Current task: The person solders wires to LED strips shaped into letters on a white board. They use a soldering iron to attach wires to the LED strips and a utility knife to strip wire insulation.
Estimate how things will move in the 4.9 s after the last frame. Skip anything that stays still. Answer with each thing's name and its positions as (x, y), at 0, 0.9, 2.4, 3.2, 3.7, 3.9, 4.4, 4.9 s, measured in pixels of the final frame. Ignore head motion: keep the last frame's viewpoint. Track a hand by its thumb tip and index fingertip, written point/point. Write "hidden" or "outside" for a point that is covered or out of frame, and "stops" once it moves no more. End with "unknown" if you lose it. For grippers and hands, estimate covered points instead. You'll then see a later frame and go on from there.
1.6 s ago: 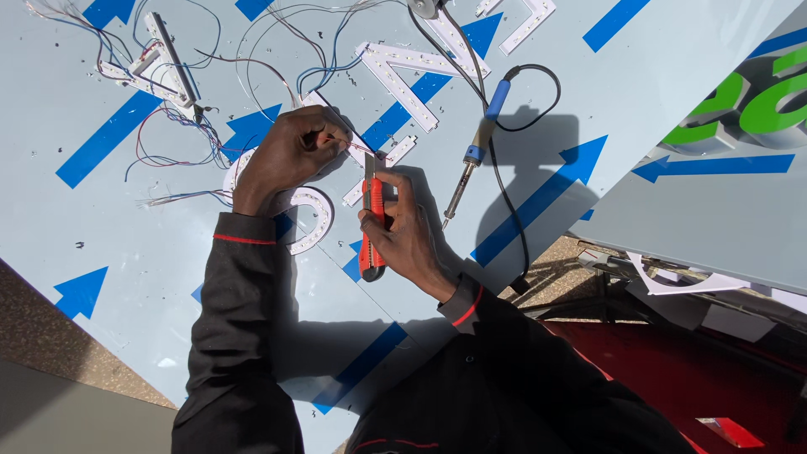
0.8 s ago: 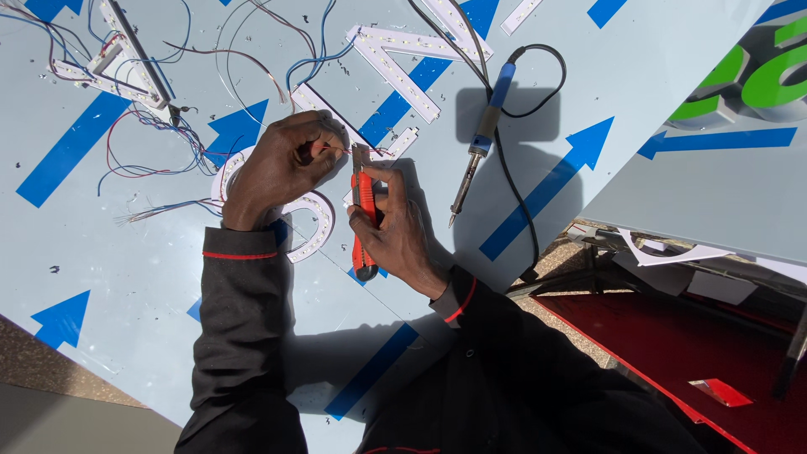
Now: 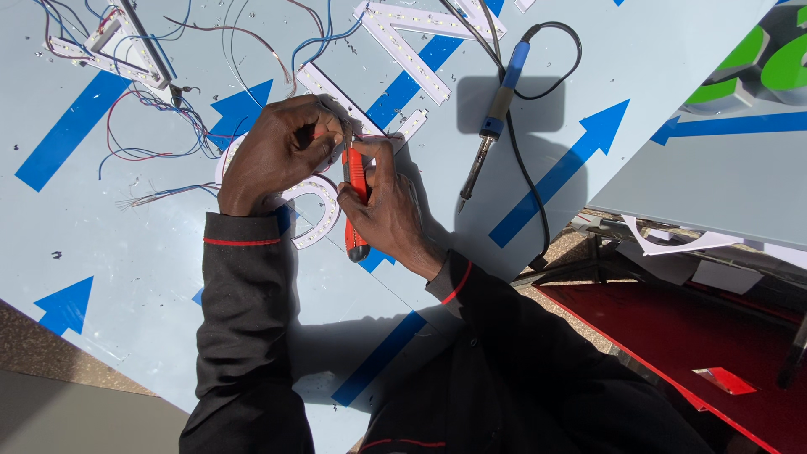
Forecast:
red utility knife: (354, 195) (392, 235) (374, 277) stops
blue soldering iron: (493, 122) (493, 122) (493, 122) (493, 122) (490, 118) (503, 115) (489, 4) outside
short red wire: (343, 139) (387, 141) (387, 141) (387, 141) (397, 151) hidden hidden hidden
left hand: (343, 145)/(344, 143) (324, 138)/(328, 132) (367, 138)/(358, 134) (302, 86)/(291, 90) (400, 169)/(390, 171) (399, 147)/(395, 157) (380, 143)/(381, 150) (366, 135)/(370, 149)
right hand: (347, 195)/(355, 156) (386, 245)/(383, 205) (373, 135)/(375, 143) (398, 137)/(389, 117) (485, 85)/(520, 120) (504, 77)/(514, 108) outside outside

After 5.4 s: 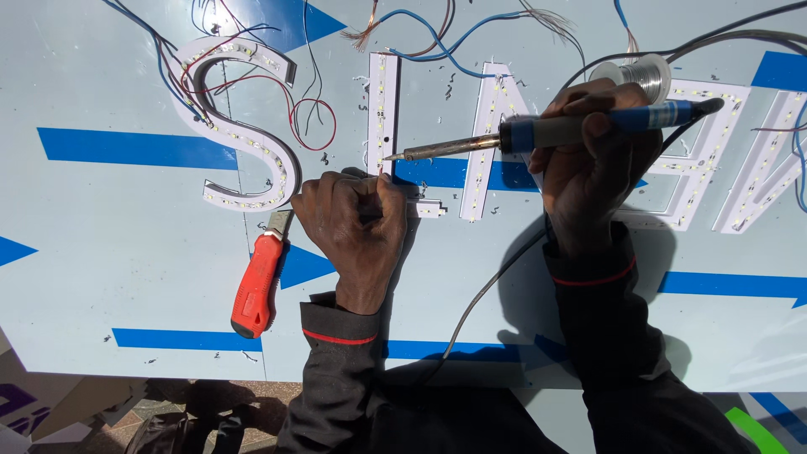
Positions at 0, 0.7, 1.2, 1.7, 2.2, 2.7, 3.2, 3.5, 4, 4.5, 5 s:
blue soldering iron: (530, 135) (517, 135) (517, 135) (529, 131) (544, 128) (557, 135) (643, 144) (629, 207) (658, 274) (639, 234) (587, 291)
left hand: (382, 182)/(374, 204) (379, 179)/(371, 205) (378, 179)/(369, 200) (381, 178)/(370, 203) (382, 179)/(374, 201) (386, 183)/(378, 200) (391, 218)/(381, 201) (383, 234)/(381, 200) (342, 164)/(348, 135) outside (403, 355)/(402, 336)
right hand: (597, 125)/(583, 119) (582, 125)/(576, 110) (587, 123)/(572, 114) (600, 119)/(580, 116) (616, 120)/(585, 117) (629, 125)/(593, 115) (712, 172)/(682, 146) (691, 240)/(675, 214) (705, 317)/(689, 288) (679, 272)/(676, 259) (439, 315)/(463, 322)

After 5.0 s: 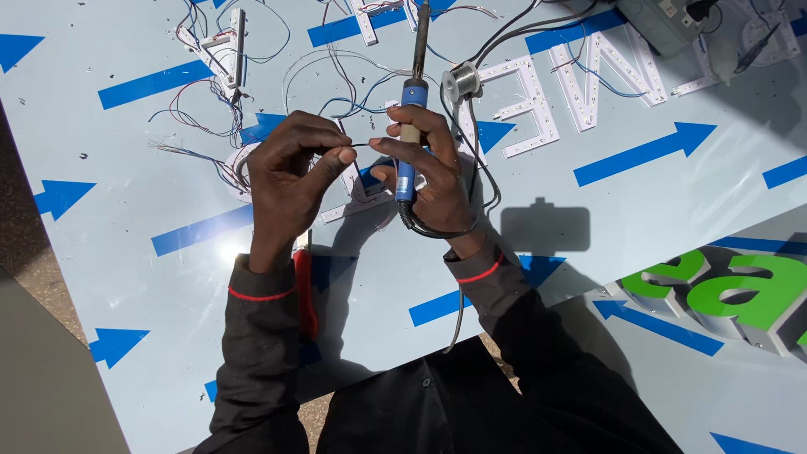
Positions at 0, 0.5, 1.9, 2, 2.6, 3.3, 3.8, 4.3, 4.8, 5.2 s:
blue soldering iron: (414, 101) (371, 148) (347, 181) (340, 184) (372, 190) (372, 208) (368, 206) (366, 206) (366, 204) (373, 201)
short black wire: (359, 145) (340, 194) (311, 216) (304, 220) (287, 201) (301, 183) (298, 183) stops
left hand: (352, 151)/(349, 143) (253, 185)/(260, 184) (229, 208)/(238, 204) (237, 220)/(246, 209) (276, 202)/(277, 199) (299, 187)/(298, 188) (297, 190)/(294, 186) (296, 186)/(293, 186) stops
right hand: (382, 170)/(381, 146) (350, 205)/(345, 204) (326, 228)/(322, 231) (320, 229)/(316, 233) (381, 224)/(368, 209) (385, 223)/(390, 212) (380, 222)/(387, 211) (378, 222)/(386, 210) (378, 221)/(384, 210) (386, 220)/(391, 212)

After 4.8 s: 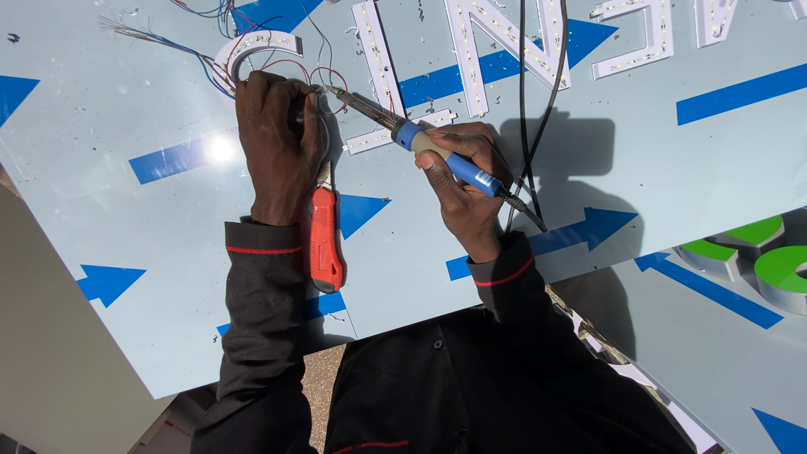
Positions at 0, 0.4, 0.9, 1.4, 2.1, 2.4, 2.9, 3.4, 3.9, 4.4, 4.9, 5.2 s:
blue soldering iron: (411, 136) (422, 133) (566, 47) outside outside outside outside outside (492, 3) (490, 4) outside outside
short black wire: (311, 90) (313, 89) (280, 99) (425, 132) (437, 123) (437, 122) (438, 121) (438, 120) stops
left hand: (311, 100)/(308, 97) (310, 99)/(309, 100) (291, 102)/(289, 108) (387, 75)/(382, 93) (381, 61)/(380, 83) (378, 62)/(380, 83) (379, 61)/(380, 81) (378, 63)/(379, 86) (376, 56)/(379, 85) (377, 53)/(379, 80) (378, 60)/(378, 88) (379, 61)/(377, 89)
right hand: (427, 162)/(435, 146) (438, 162)/(444, 150) (612, 71)/(610, 51) outside outside outside outside outside outside outside outside outside

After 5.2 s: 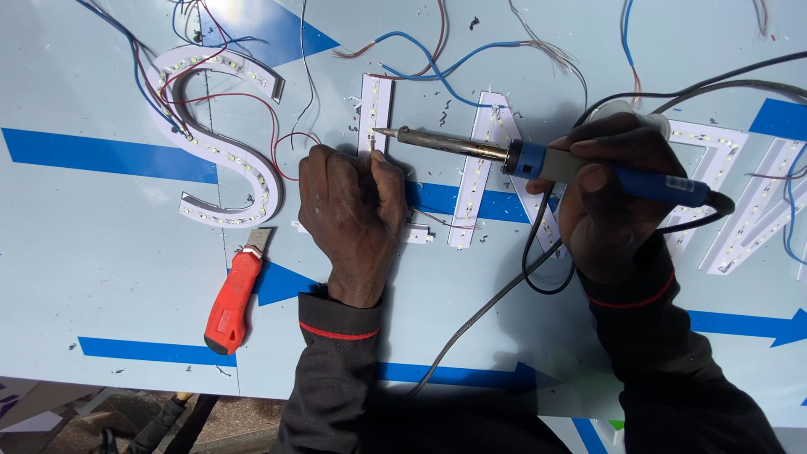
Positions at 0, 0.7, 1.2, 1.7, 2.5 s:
blue soldering iron: (536, 161) (683, 164) (686, 177) (726, 211) (613, 225)
short black wire: (421, 214) (410, 194) (410, 184) (418, 177) (418, 177)
blue and brown wire pair: (436, 69) (436, 69) (436, 69) (435, 71) (120, 246)
left hand: (371, 159)/(356, 191) (372, 165)/(363, 185) (387, 193)/(365, 171) (413, 112)/(416, 84) (68, 252)/outside
right hand: (597, 178)/(588, 155) (783, 199)/(750, 166) (775, 212)/(748, 184) outside/(777, 222) (690, 264)/(659, 230)

